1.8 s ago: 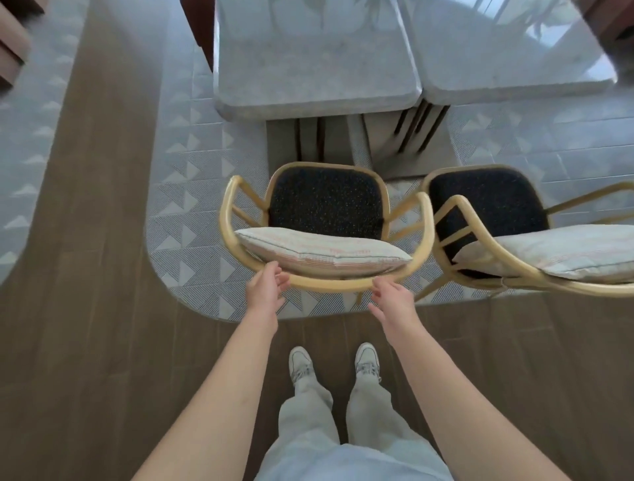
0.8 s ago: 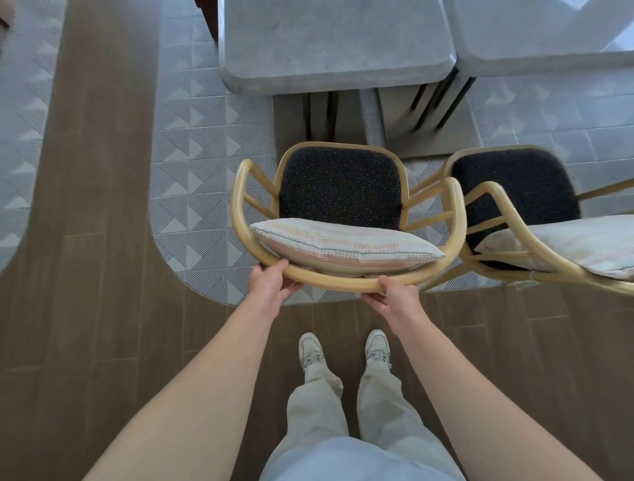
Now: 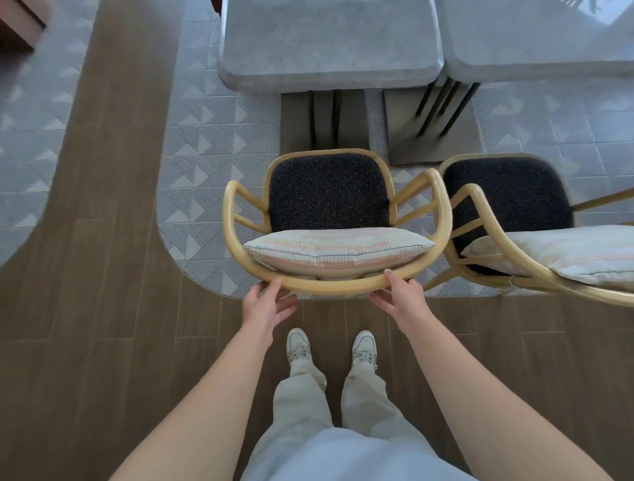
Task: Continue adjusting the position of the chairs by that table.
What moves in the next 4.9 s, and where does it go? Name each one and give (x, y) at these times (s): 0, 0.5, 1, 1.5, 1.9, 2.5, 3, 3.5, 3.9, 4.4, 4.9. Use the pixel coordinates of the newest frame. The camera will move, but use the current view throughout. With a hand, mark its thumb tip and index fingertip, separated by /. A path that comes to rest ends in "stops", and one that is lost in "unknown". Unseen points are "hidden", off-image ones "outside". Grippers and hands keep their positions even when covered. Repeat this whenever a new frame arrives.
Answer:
left hand: (281, 279)/(275, 280) (280, 283)/(274, 282) (285, 286)/(278, 276) (284, 296)/(275, 285) (282, 294)/(276, 284) (273, 293)/(268, 286) (260, 277)/(258, 276) (218, 173)/(236, 169) outside unknown
right hand: (384, 273)/(387, 274) (392, 277)/(396, 274) (393, 282)/(394, 279) (392, 298)/(395, 291) (392, 296)/(394, 290) (385, 299)/(389, 293) (390, 284)/(401, 284) (385, 170)/(376, 166) outside unknown

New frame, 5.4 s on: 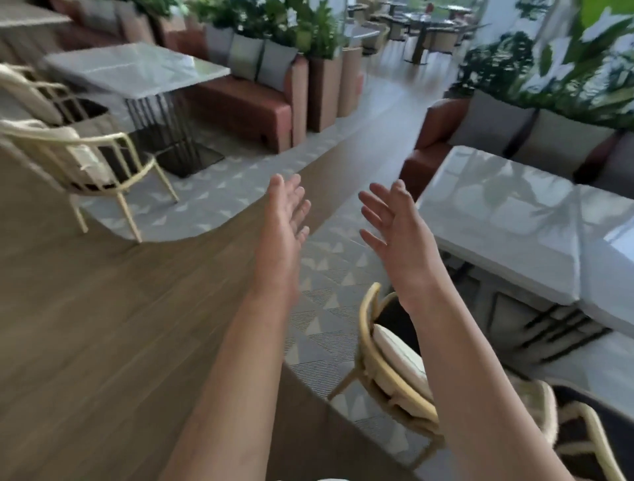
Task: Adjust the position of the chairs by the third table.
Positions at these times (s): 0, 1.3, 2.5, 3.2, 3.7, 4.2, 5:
left hand: (275, 175)/(300, 172) outside outside outside outside outside outside
right hand: (390, 184)/(369, 183) outside outside outside outside outside outside

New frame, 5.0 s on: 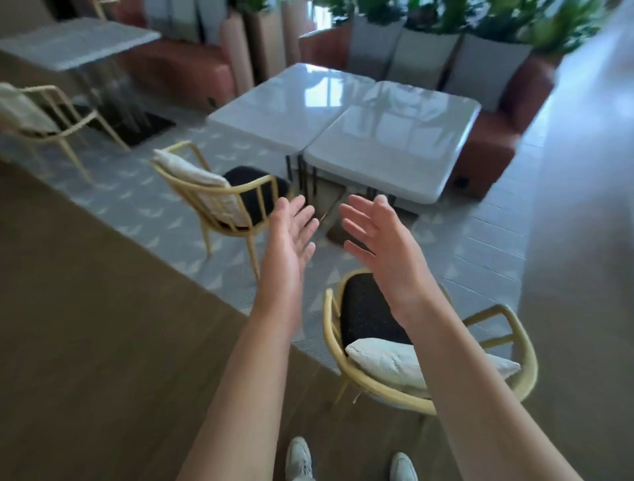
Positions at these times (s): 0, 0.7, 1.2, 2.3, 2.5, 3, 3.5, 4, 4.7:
wooden armchair with black seat and striped cushion: (401, 339) (401, 339) (401, 339) (406, 341) (406, 343) (399, 327) (380, 297) (345, 274) (342, 271)
left hand: (279, 200)/(305, 193) (402, 244)/(422, 254) (406, 322)/(421, 339) (395, 384)/(391, 386) (401, 387)/(398, 387) (386, 359)/(385, 357) (342, 304)/(343, 303) (293, 268)/(292, 270) (280, 261)/(278, 263)
right hand: (375, 198)/(348, 194) (482, 266)/(456, 263) (474, 331)/(462, 332) (459, 403)/(465, 408) (463, 400)/(463, 403) (451, 373)/(450, 378) (395, 322)/(397, 329) (331, 287)/(334, 295) (339, 290)/(342, 295)

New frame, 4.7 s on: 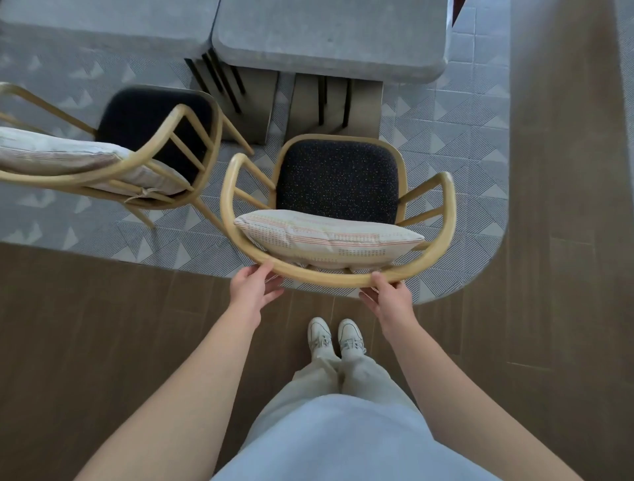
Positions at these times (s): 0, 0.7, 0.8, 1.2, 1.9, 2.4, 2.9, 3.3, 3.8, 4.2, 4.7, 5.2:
wooden armchair with black seat and striped cushion: (336, 209) (332, 207) (330, 208) (329, 210) (318, 219) (310, 224) (307, 226) (308, 225) (310, 225) (311, 227) (308, 230) (313, 233)
left hand: (272, 262)/(269, 265) (263, 253)/(262, 252) (261, 255)/(262, 253) (259, 256)/(263, 255) (243, 268)/(248, 267) (227, 272)/(233, 271) (223, 275)/(228, 273) (225, 280)/(226, 275) (237, 285)/(241, 277) (236, 286)/(239, 280) (213, 249)/(209, 247) (103, 72)/(168, 74)
right hand: (373, 274)/(374, 274) (340, 274)/(347, 274) (339, 274)/(346, 274) (338, 276)/(343, 275) (331, 287)/(332, 287) (316, 296)/(319, 294) (313, 299)/(316, 297) (323, 298)/(327, 300) (330, 302)/(338, 298) (328, 308)/(337, 302) (333, 272)/(363, 276) (303, 112)/(304, 110)

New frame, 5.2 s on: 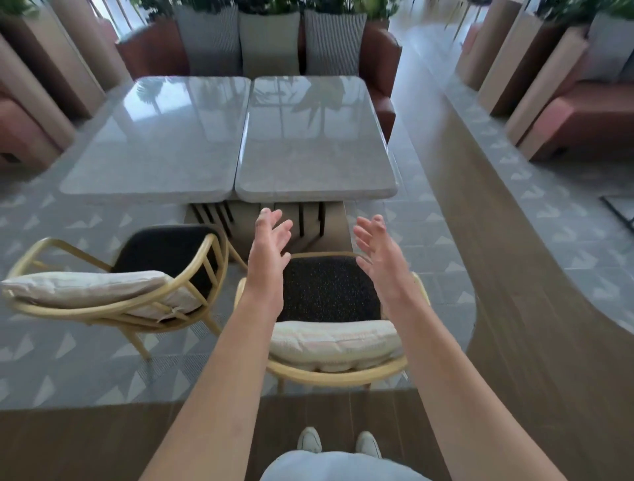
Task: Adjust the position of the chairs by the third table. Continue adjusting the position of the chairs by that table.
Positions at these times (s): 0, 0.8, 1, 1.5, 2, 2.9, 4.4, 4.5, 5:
left hand: (265, 213)/(282, 210) (337, 166)/(354, 158) (327, 186)/(340, 177) (288, 174)/(306, 169) (281, 157)/(298, 157) (137, 262)/(168, 238) outside outside outside
right hand: (375, 218)/(360, 219) (453, 161)/(414, 161) (467, 175)/(427, 173) (390, 170)/(373, 169) (355, 159)/(342, 162) (257, 227)/(236, 224) outside outside outside

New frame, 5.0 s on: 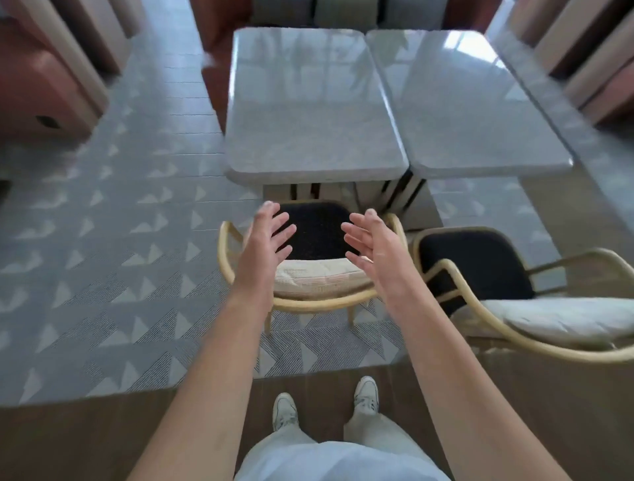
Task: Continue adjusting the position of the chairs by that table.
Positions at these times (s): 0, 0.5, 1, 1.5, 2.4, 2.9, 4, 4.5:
wooden armchair with black seat and striped cushion: (313, 257) (313, 257) (315, 258) (314, 258) (317, 279) (318, 299) stops
left hand: (269, 204)/(282, 204) (294, 247)/(306, 253) (284, 297)/(286, 301) (291, 302)/(290, 303) (291, 337)/(292, 336) (292, 369)/(291, 366) (280, 371)/(280, 373) (288, 375)/(289, 376)
right hand: (362, 215)/(348, 218) (374, 259)/(363, 264) (357, 294)/(358, 299) (351, 298)/(351, 299) (357, 331)/(358, 330) (360, 364)/(361, 361) (371, 366)/(370, 362) (364, 369)/(365, 367)

